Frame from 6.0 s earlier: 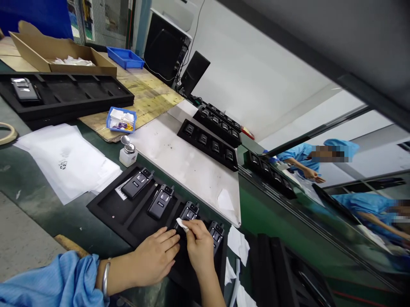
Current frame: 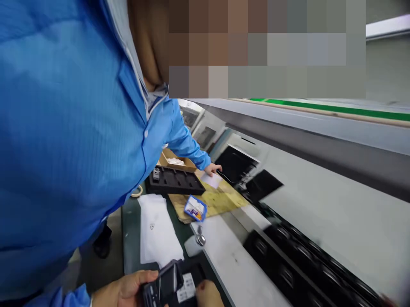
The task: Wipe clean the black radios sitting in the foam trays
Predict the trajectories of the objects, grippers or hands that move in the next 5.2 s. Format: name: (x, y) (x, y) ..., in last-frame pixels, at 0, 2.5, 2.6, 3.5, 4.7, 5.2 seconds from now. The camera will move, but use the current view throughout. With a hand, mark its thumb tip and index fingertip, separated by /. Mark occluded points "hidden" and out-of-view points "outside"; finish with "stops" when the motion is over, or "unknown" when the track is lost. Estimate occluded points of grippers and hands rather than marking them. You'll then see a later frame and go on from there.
black radio: (163, 287) (192, 288) stops
left hand: (158, 271)/(159, 287) outside outside outside unknown

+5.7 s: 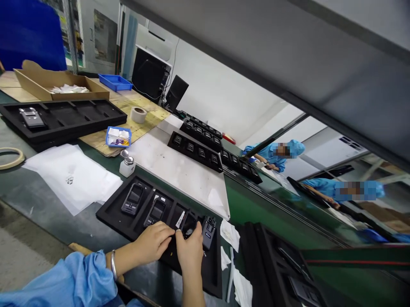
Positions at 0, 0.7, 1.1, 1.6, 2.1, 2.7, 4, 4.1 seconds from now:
black radio: (209, 232) (209, 232) (207, 229) (209, 249) (188, 249) (185, 252) (206, 248) (211, 249)
left hand: (168, 238)/(177, 234) (165, 233)/(173, 233) (166, 234)/(174, 235) (182, 240)/(180, 229) (194, 255)/(189, 243) (194, 255)/(187, 242) (216, 253)/(203, 237) (215, 254)/(205, 239)
right hand: (182, 230)/(198, 223) (191, 231)/(202, 227) (202, 232)/(215, 229) (215, 257)/(213, 239) (198, 261)/(203, 241) (209, 239)/(206, 230) (204, 273)/(210, 254) (211, 267)/(213, 252)

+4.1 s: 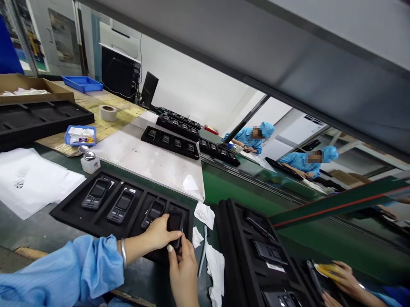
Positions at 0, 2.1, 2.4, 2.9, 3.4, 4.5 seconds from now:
small white wiping cloth: (197, 237) (197, 237) (197, 237) (197, 237) (197, 237) (140, 196)

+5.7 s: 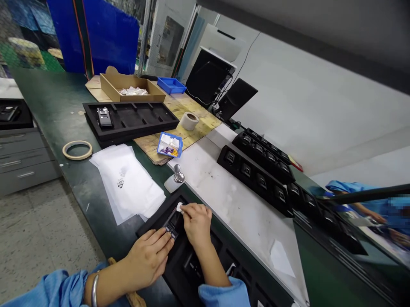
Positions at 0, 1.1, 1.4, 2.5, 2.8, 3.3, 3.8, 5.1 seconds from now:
small white wiping cloth: (180, 207) (176, 233) (183, 209) (186, 221) (186, 214) (184, 211) (194, 247) (213, 252)
left hand: (167, 257)/(176, 243) (165, 257)/(176, 244) (165, 255)/(176, 244) (165, 255)/(176, 244) (165, 256)/(177, 244) (165, 256)/(176, 244) (164, 256)/(175, 246) outside/(206, 290)
right hand: (182, 217)/(176, 216) (183, 231)/(176, 229) (186, 217)/(179, 216) (184, 220)/(177, 218) (185, 219)/(178, 218) (189, 213)/(183, 212) (200, 250)/(195, 249) (213, 257)/(205, 254)

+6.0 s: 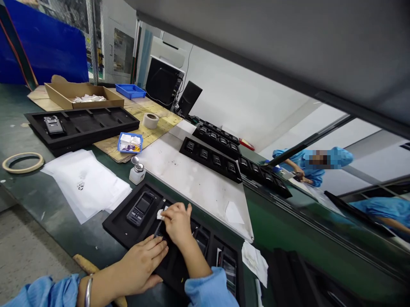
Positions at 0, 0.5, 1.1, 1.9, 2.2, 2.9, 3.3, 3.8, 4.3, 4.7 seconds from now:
small white wiping cloth: (161, 214) (170, 241) (194, 242) (207, 234) (202, 229) (202, 263) (236, 261) (225, 253) (237, 292) (234, 292)
left hand: (156, 278)/(169, 250) (156, 275)/(168, 251) outside/(202, 276) (188, 303)/(202, 275) outside/(201, 275) (184, 298)/(201, 275) outside outside outside outside
right hand: (168, 218)/(161, 219) (180, 244)/(174, 244) (201, 244)/(194, 244) (210, 246)/(205, 245) (205, 243)/(199, 241) (211, 267)/(205, 266) (242, 264)/(236, 263) (233, 264)/(225, 262) (243, 285)/(236, 285) (240, 281)/(234, 281)

